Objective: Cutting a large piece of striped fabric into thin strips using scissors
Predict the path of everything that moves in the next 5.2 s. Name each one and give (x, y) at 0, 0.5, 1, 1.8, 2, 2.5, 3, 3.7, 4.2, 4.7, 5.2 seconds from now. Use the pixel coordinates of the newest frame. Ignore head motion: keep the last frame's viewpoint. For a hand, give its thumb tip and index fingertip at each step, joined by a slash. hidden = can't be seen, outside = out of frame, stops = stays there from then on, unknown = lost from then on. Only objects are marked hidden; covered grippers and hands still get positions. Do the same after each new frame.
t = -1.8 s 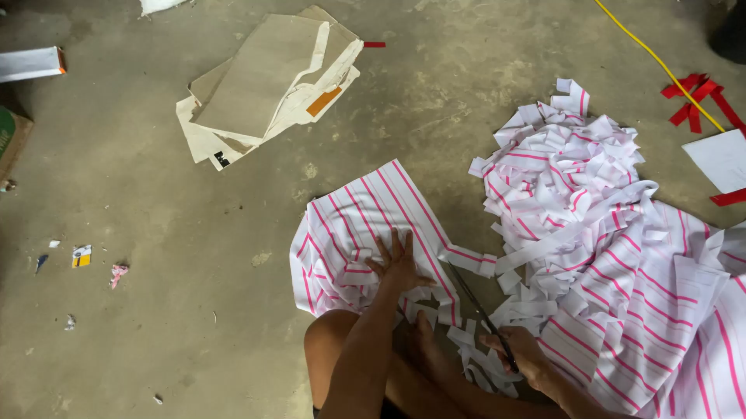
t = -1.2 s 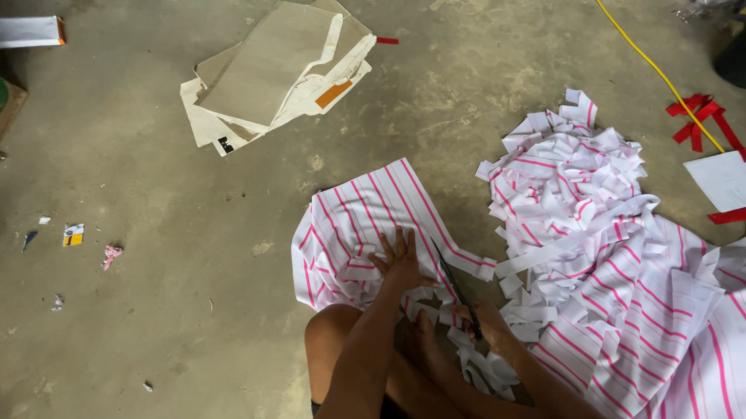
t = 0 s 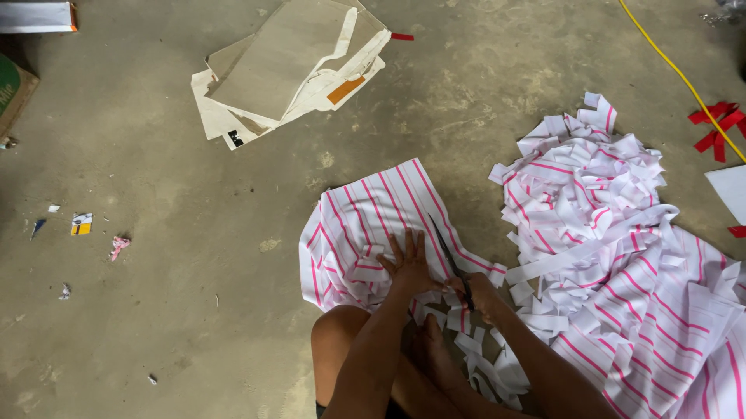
black scissors: (452, 263) (446, 249) (442, 238) (436, 225) (436, 226) (431, 214) (427, 204) (463, 238) (499, 284) stops
pink-striped fabric strip: hidden hidden hidden hidden hidden (442, 218) (442, 218) (442, 218) (442, 218) (456, 195) hidden
left hand: (448, 294)/(420, 234) (447, 295)/(419, 234) (446, 293)/(418, 233) (445, 292)/(420, 233) (446, 292)/(420, 233) (446, 289)/(420, 232) (446, 289)/(420, 231) (446, 292)/(420, 233) (460, 263)/(431, 231) (489, 188)/(484, 192) (434, 243)/(431, 236)
right hand: (443, 279)/(453, 291) (436, 264)/(448, 274) (434, 250)/(444, 262) (428, 234)/(439, 249) (429, 237)/(440, 251) (422, 223)/(434, 235) (421, 216)/(431, 224) (457, 261)/(464, 274) (486, 305)/(495, 315) (483, 306)/(493, 315) (489, 308)/(498, 325)

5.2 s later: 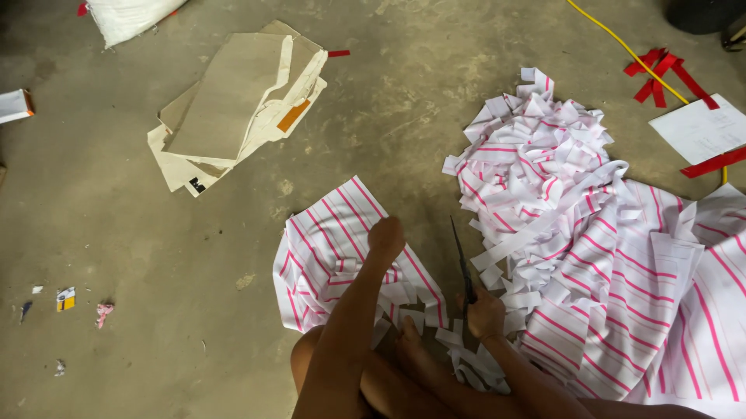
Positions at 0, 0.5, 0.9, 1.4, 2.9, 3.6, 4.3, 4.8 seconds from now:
black scissors: (464, 268) (462, 263) (464, 266) (463, 271) (433, 283) (432, 279) (418, 258) (412, 249)
left hand: (399, 240)/(396, 234) (395, 217)/(391, 212) (428, 288)/(431, 282) (398, 273)/(393, 261) (408, 273)/(379, 241) (412, 284)/(379, 236) stops
right hand: (460, 291)/(471, 306) (466, 288)/(469, 303) (469, 289)/(467, 301) (462, 289)/(469, 302) (431, 291)/(437, 309) (425, 295)/(439, 306) (409, 273)/(424, 284) (404, 264)/(419, 272)

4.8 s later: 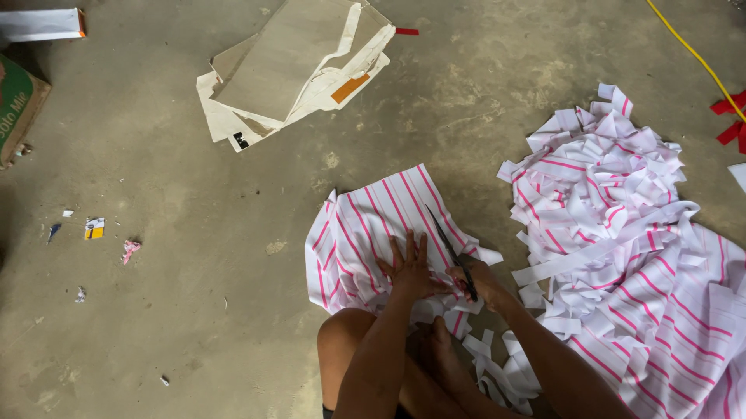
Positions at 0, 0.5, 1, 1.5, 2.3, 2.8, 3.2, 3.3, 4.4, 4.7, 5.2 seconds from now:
black scissors: (455, 255) (450, 249) (442, 237) (438, 220) (430, 204) (497, 272) (505, 275) (503, 276) (490, 266) (440, 244) (485, 216)
pink-striped fabric strip: hidden hidden hidden hidden (446, 216) (446, 216) (446, 216) (447, 225) (617, 182) stops
left hand: (450, 292)/(424, 235) (452, 292)/(424, 234) (452, 295)/(424, 236) (454, 294)/(427, 235) (454, 292)/(424, 234) (454, 294)/(424, 235) (454, 257)/(432, 234) (464, 257)/(457, 230) (398, 218)/(397, 207) (388, 206)/(387, 204) (420, 198)/(422, 189)
right hand: (445, 269)/(458, 280) (438, 260)/(453, 273) (433, 249)/(445, 260) (429, 230)/(443, 246) (422, 217)/(433, 225) (485, 292)/(497, 308) (489, 290)/(499, 302) (488, 291)/(496, 302) (494, 289)/(491, 297) (465, 279)/(462, 281) (500, 255)/(501, 253)

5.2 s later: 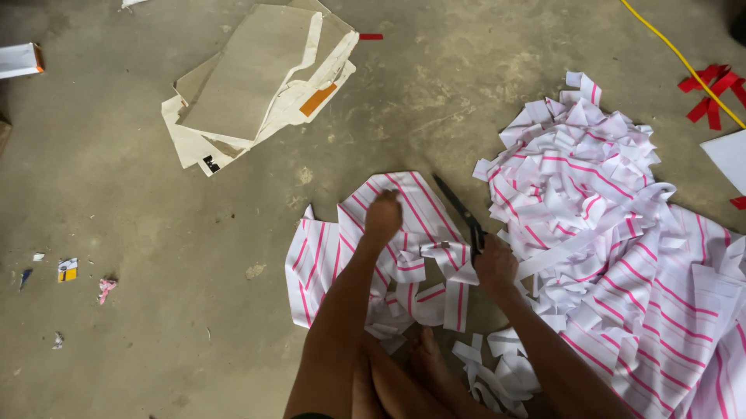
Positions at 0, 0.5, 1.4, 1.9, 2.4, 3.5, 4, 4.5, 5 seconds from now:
black scissors: (464, 214) (455, 236) (500, 256) (485, 286) (485, 286) (484, 303) (487, 324) (474, 305) (471, 292)
left hand: (397, 203)/(399, 194) (424, 270)/(443, 250) (444, 304)/(449, 308) (393, 293)/(386, 229) (359, 218)/(355, 201) (419, 229)/(410, 201) (430, 285)/(421, 288) (444, 281)/(405, 239) (445, 286)/(407, 239)
right hand: (483, 253)/(484, 250) (474, 274)/(475, 271) (519, 296)/(523, 293) (493, 317)/(504, 324) (486, 321)/(497, 330) (479, 327)/(494, 341) (482, 344)/(502, 359) (467, 319)/(477, 331) (467, 311)/(479, 321)

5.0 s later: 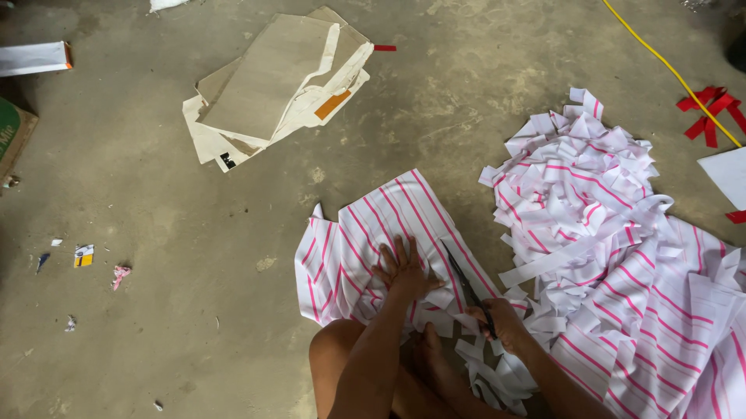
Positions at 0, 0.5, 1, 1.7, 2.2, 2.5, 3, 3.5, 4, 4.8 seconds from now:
black scissors: (470, 291) (469, 285) (461, 274) (460, 268) (452, 254) (451, 255) (446, 246) (442, 242) (435, 232) (427, 210)
right hand: (465, 309)/(476, 319) (463, 302)/(475, 314) (454, 290)/(466, 301) (453, 286)/(467, 297) (443, 270)/(454, 279) (442, 270)/(453, 281) (438, 260)/(449, 272) (432, 255)/(446, 266) (425, 244)/(438, 254) (420, 222)/(431, 232)

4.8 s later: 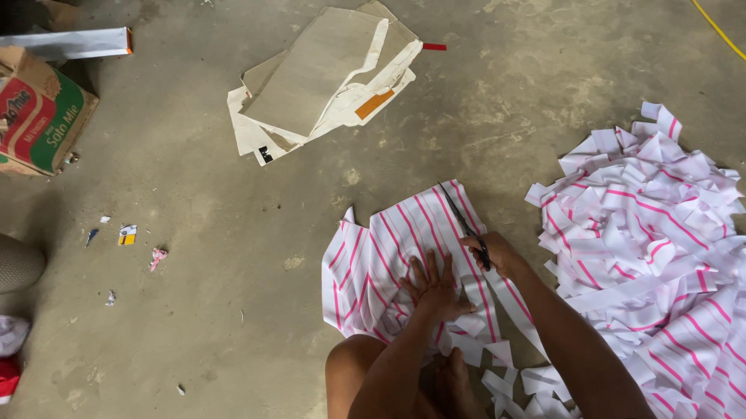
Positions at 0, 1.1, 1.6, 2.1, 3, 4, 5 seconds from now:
black scissors: (467, 228) (526, 308) (526, 319) (524, 320) (527, 325) (516, 340) (512, 359)
long pink-striped fabric strip: (501, 274) (501, 274) (501, 274) (535, 252) (573, 205) stops
left hand: (474, 310)/(448, 254) (478, 313)/(448, 256) (468, 260)/(467, 232) (530, 201)/(531, 200) (486, 329)/(487, 324) (467, 316)/(465, 315) (464, 304)/(444, 255)
right hand: (459, 240)/(470, 251) (526, 339)/(522, 347) (508, 345)/(519, 347) (506, 344)/(518, 351) (510, 346)/(518, 357) (501, 361)/(518, 377) (501, 377)/(524, 399)

